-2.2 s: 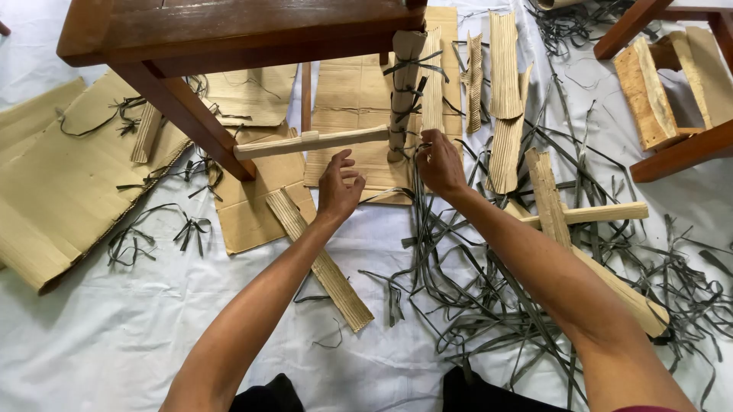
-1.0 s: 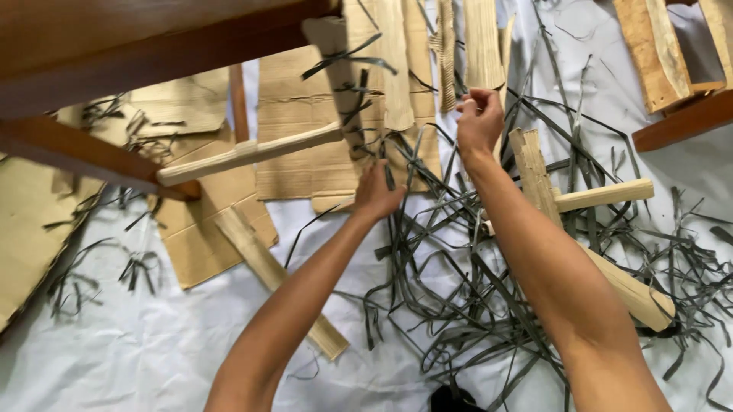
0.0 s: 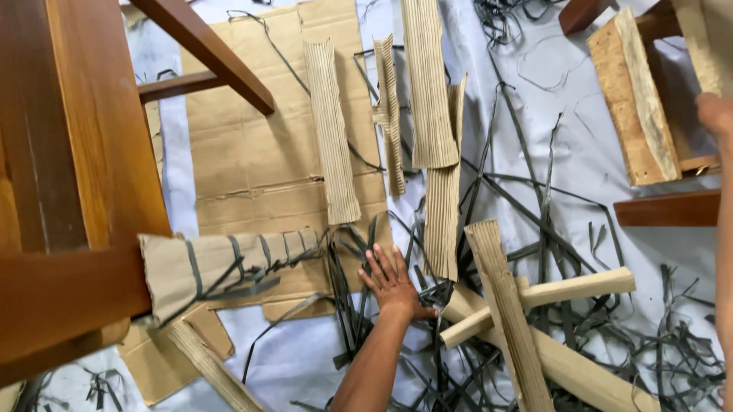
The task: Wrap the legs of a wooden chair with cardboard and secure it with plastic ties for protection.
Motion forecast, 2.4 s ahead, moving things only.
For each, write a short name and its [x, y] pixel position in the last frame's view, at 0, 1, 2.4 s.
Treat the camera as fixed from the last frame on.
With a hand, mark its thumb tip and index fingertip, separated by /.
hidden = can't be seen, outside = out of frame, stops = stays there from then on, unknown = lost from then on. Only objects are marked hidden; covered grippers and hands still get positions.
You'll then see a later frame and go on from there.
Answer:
small pale wooden stool: [662, 92] [523, 295] outside
left hand: [439, 313]/[388, 246] [442, 332]/[396, 264] outside
right hand: [693, 98]/[725, 83] [556, 321]/[622, 267] outside

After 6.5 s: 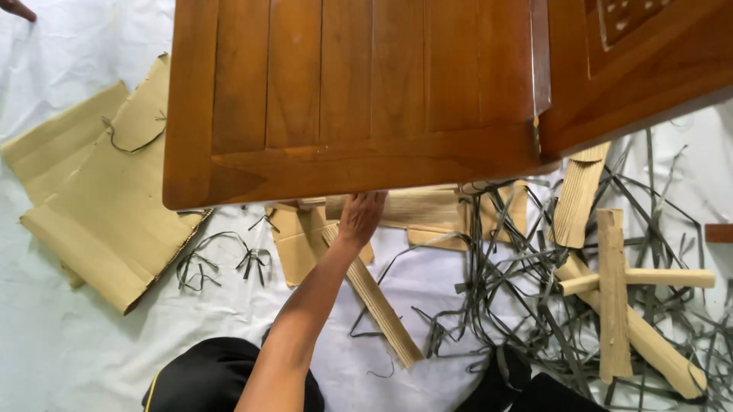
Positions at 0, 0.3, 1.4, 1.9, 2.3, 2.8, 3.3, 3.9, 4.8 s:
wooden chair: [366, 92] [366, 92] [378, 112] [400, 123] [378, 141] [379, 150] [347, 143] [393, 151] [329, 218]
narrow cardboard strip with tab: hidden [302, 220] [308, 322] [308, 322] [308, 322] [361, 320] [377, 296] stops
wide corrugated cardboard strip: [397, 208] [389, 210] [387, 316] [387, 316] [389, 298] [385, 300] [391, 263] stops
long brown cardboard strip: [613, 295] [613, 295] [613, 295] [613, 295] [613, 295] [613, 295] [619, 272] [366, 292] [302, 226]
left hand: [379, 201]/[382, 183] [369, 205]/[375, 196] [146, 178]/[200, 145] [214, 204]/[253, 180] [205, 195]/[246, 171] [204, 208]/[233, 183] [181, 218]/[216, 195] [240, 231]/[260, 201] [309, 229]/[265, 206]

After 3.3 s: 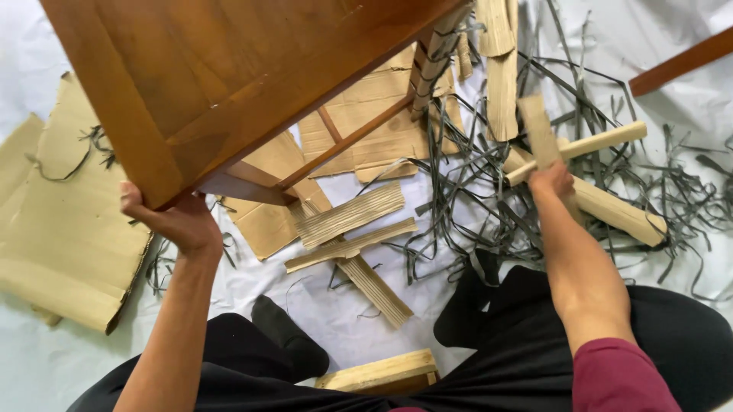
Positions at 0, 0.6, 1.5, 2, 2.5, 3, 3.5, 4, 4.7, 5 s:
wooden chair: [252, 80] [304, 59] [322, 18] stops
long brown cardboard strip: [546, 154] [326, 226] [249, 183] [263, 184] [257, 182] [261, 176] [261, 164] [270, 165] [256, 169] [253, 173]
knotted black plastic tie: [216, 242] [216, 242] [216, 242] [216, 242] [216, 242] [216, 242] [216, 242] [216, 242] [225, 221] [227, 213]
left hand: [126, 189]/[155, 167] [188, 194]/[201, 167] [255, 181]/[208, 172] [257, 177]/[202, 164] [257, 172]/[221, 163] [270, 171]/[223, 164] [273, 176]/[218, 146] [270, 180]/[222, 154] [255, 224]/[249, 216] [239, 204]/[235, 199]
right hand: [539, 167]/[563, 157] [374, 214]/[366, 207] [277, 185]/[278, 175] [395, 180]/[397, 175] [428, 201]/[438, 174] [392, 191]/[401, 164] [266, 175]/[274, 136] [276, 157]/[290, 142] [267, 159]/[280, 147] [265, 160]/[279, 139]

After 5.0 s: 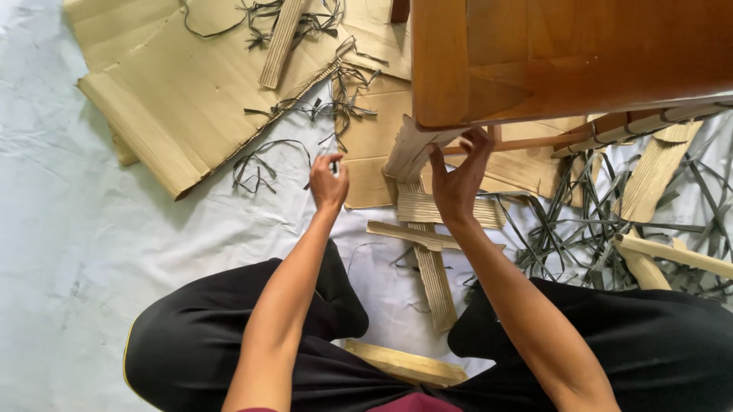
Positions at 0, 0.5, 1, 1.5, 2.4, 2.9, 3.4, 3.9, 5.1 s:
long brown cardboard strip: [416, 151] [429, 149] [430, 156] [431, 154] [428, 164] [418, 162] [422, 162] stops
knotted black plastic tie: [333, 167] [431, 156] [426, 168] [453, 163] [432, 150] [423, 132] [430, 131] [435, 133] [429, 171]
left hand: [342, 162]/[340, 156] [416, 169]/[423, 168] [411, 148]/[419, 157] [443, 157]/[422, 149] [436, 143]/[408, 124] [395, 95]/[404, 109] [395, 99]/[393, 98] [398, 121]/[395, 119] [418, 171]/[420, 162]
right hand: [430, 144]/[460, 133] [438, 149]/[441, 146] [416, 169]/[428, 157] [493, 149]/[486, 155] [438, 149]/[438, 122] [432, 136]/[435, 124] [436, 136]/[459, 122] [455, 140]/[458, 139] [435, 167]/[435, 155]

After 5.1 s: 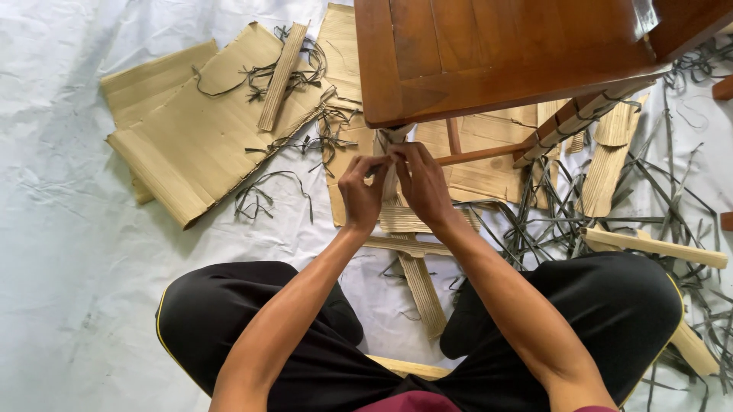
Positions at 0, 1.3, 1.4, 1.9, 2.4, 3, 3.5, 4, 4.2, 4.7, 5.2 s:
knotted black plastic tie: [387, 154] [392, 152] [392, 152] [388, 151] [392, 141] stops
left hand: [386, 165]/[386, 156] [391, 159]/[386, 157] [390, 157]/[387, 160] [377, 149]/[379, 151] [364, 133]/[366, 135] [364, 136]/[363, 137] [379, 138]/[374, 136] [384, 142]/[382, 144] [384, 144]/[385, 149] [386, 148]/[389, 151] [387, 149]/[386, 148]
right hand: [397, 158]/[395, 148] [400, 164]/[398, 153] [400, 163]/[400, 153] [404, 157]/[402, 149] [420, 145]/[423, 152] [405, 149]/[407, 148] [410, 149]/[406, 151] [400, 152]/[396, 157] [391, 161]/[386, 171] [395, 152]/[393, 162] [396, 147]/[393, 151]

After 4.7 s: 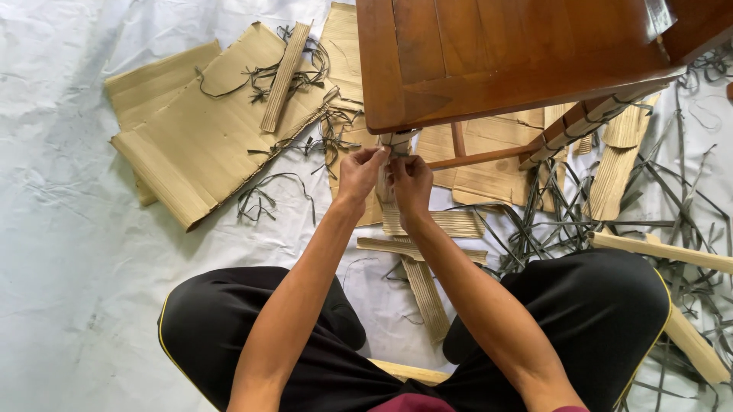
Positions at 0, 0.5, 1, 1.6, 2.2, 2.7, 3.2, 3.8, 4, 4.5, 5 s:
left hand: [385, 150]/[388, 153] [386, 152]/[385, 150] [387, 153]/[383, 147] [385, 154]/[379, 151] [377, 148]/[373, 146] [378, 146]/[374, 143] [364, 159]/[359, 157] [325, 210]/[311, 198] [325, 204]/[311, 192] [337, 209]/[316, 200] [336, 210]/[314, 195]
right hand: [395, 155]/[392, 164] [395, 149]/[392, 154] [397, 148]/[392, 152] [398, 150]/[392, 156] [402, 150]/[396, 158] [404, 151]/[399, 154] [423, 161]/[419, 163] [413, 219]/[412, 220] [408, 230]/[407, 229] [408, 234]/[407, 233] [401, 230]/[399, 231]

